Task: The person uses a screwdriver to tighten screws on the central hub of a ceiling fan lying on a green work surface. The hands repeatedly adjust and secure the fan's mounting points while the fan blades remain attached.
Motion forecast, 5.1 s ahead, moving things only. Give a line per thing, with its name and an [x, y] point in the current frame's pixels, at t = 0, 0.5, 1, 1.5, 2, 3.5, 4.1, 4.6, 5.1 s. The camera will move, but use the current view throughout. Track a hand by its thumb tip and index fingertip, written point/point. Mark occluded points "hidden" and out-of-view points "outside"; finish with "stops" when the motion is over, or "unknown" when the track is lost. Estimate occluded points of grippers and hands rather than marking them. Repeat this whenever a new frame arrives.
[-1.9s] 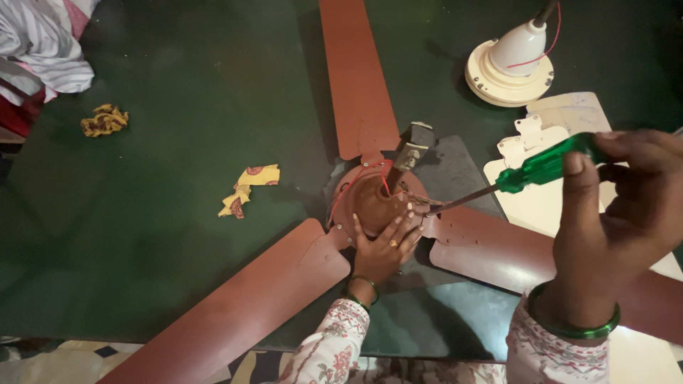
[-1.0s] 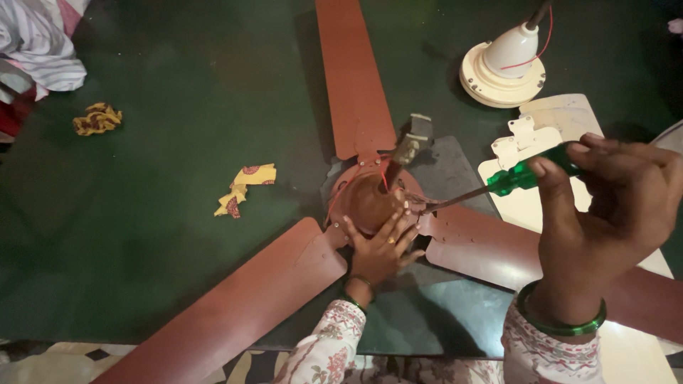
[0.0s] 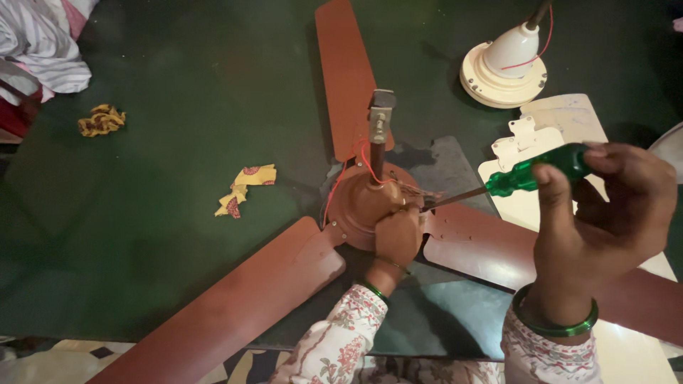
green-handled screwdriver: [504, 183] [502, 181] [503, 186] [510, 193] [508, 188] [508, 196] [514, 206] [608, 266] [596, 254]
right hand: [545, 169]/[603, 164] [555, 164]/[592, 156] [538, 174]/[597, 157] [543, 180]/[600, 173] [538, 183]/[604, 169] [541, 193]/[602, 185] [567, 212]/[611, 200] [664, 313]/outside [649, 301]/outside

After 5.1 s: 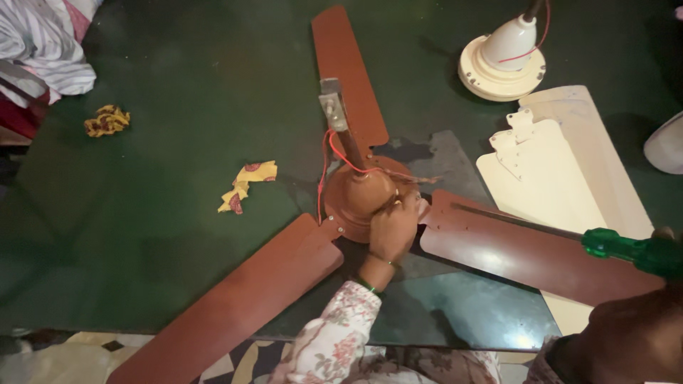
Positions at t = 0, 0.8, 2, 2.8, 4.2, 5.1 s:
green-handled screwdriver: [592, 240] [581, 286] hidden [536, 244] [570, 234] [549, 240]
brown ceiling fan: [371, 198] [374, 183] [374, 183] [400, 163] [373, 207] [372, 202]
brown fan blade: [550, 259] [550, 259] [572, 239] [625, 223] [577, 206] [577, 206]
left hand: [417, 205]/[411, 199] [399, 256]/[393, 254] [434, 226]/[429, 220] [433, 212]/[435, 204] [418, 212]/[413, 211] [417, 207]/[412, 204]
right hand: [641, 283]/outside [556, 272]/[576, 253] [452, 142]/[468, 136] [549, 98]/[579, 78] outside/[630, 244] [662, 241]/[649, 239]

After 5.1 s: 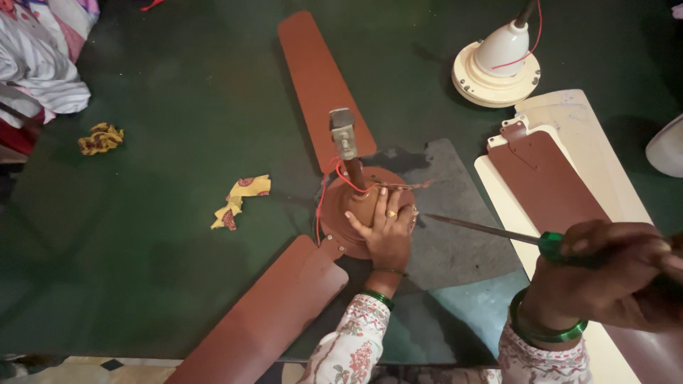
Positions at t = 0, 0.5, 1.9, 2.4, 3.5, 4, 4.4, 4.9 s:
green-handled screwdriver: [546, 244] [525, 226] [504, 205] [486, 177] [475, 174] [472, 170] [473, 184] [470, 187]
right hand: [658, 246]/[646, 244] [618, 220]/[596, 220] [568, 170]/[579, 188] [532, 147]/[560, 121] [512, 127]/[515, 120] [484, 132]/[535, 113] [523, 147]/[519, 139] [477, 166]/[527, 144]

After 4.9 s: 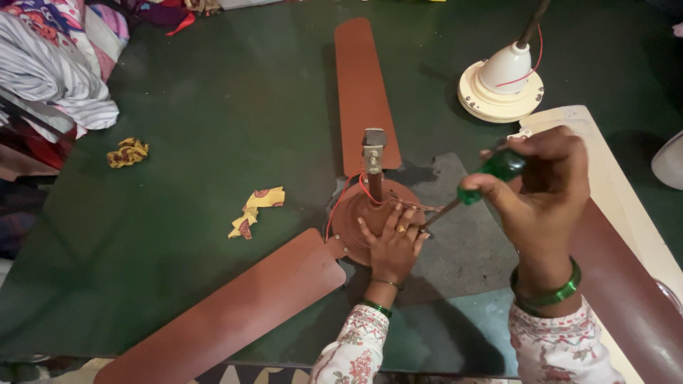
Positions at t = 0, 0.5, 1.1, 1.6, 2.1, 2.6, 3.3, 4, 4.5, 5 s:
green-handled screwdriver: [472, 192] [476, 192] [478, 207] [481, 188] [474, 201] [478, 186] [473, 204] [475, 212] [465, 199] [471, 206]
right hand: [474, 168]/[519, 146] [521, 160]/[522, 142] [485, 161]/[527, 160] [509, 154]/[515, 134] [491, 154]/[517, 158] [516, 164]/[520, 141] [501, 178]/[513, 163] [475, 185]/[516, 177] [463, 201]/[492, 159] [464, 173]/[491, 173]

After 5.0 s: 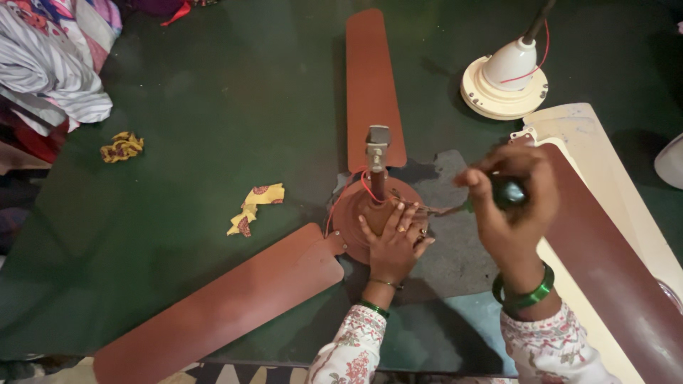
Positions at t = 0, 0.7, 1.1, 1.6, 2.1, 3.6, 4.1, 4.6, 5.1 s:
green-handled screwdriver: [473, 205] [507, 225] [493, 225] [477, 216] [483, 214] [458, 198] [457, 194] [484, 206] [477, 235]
left hand: [430, 238]/[419, 223] [425, 231]/[419, 225] [429, 231]/[417, 226] [428, 233]/[416, 226] [429, 233]/[418, 230] [429, 236]/[417, 230] [428, 239]/[418, 230] [428, 238]/[421, 213] [414, 258]/[405, 244]
right hand: [466, 172]/[494, 172] [577, 206]/[608, 208] [558, 196]/[591, 207] [543, 189]/[557, 191] [578, 187]/[588, 189] [480, 182]/[501, 163] [488, 158]/[509, 150] [550, 164]/[570, 172] [533, 238]/[564, 243]

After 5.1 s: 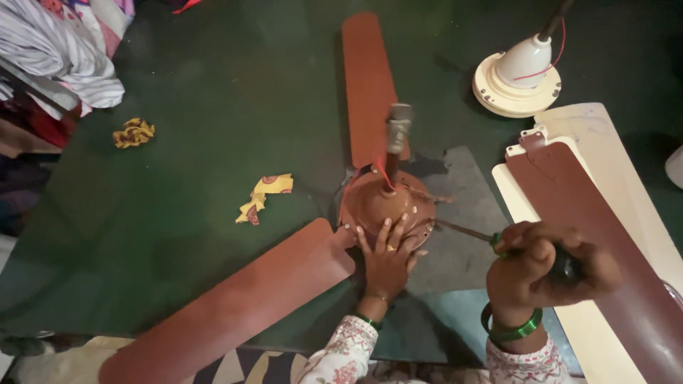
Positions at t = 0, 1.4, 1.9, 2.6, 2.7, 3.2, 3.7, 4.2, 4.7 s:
green-handled screwdriver: [498, 241] hidden hidden hidden hidden [461, 259] [461, 259] [461, 259] hidden
small metal screw: hidden [419, 251] [429, 244] [433, 240] [434, 237] [434, 221] [427, 230] hidden hidden
left hand: [422, 253]/[413, 238] [412, 254]/[416, 249] [415, 244]/[422, 241] [420, 246]/[428, 235] [420, 244]/[427, 232] [430, 235]/[429, 215] [427, 235]/[421, 225] [428, 234]/[420, 226] [428, 230]/[422, 227]
right hand: [551, 241]/[584, 249] [459, 268]/[457, 257] [443, 257]/[442, 243] [445, 252]/[448, 244] [445, 253]/[445, 242] [440, 227]/[442, 221] [428, 225]/[431, 225] [427, 227]/[431, 225] [440, 213]/[443, 206]

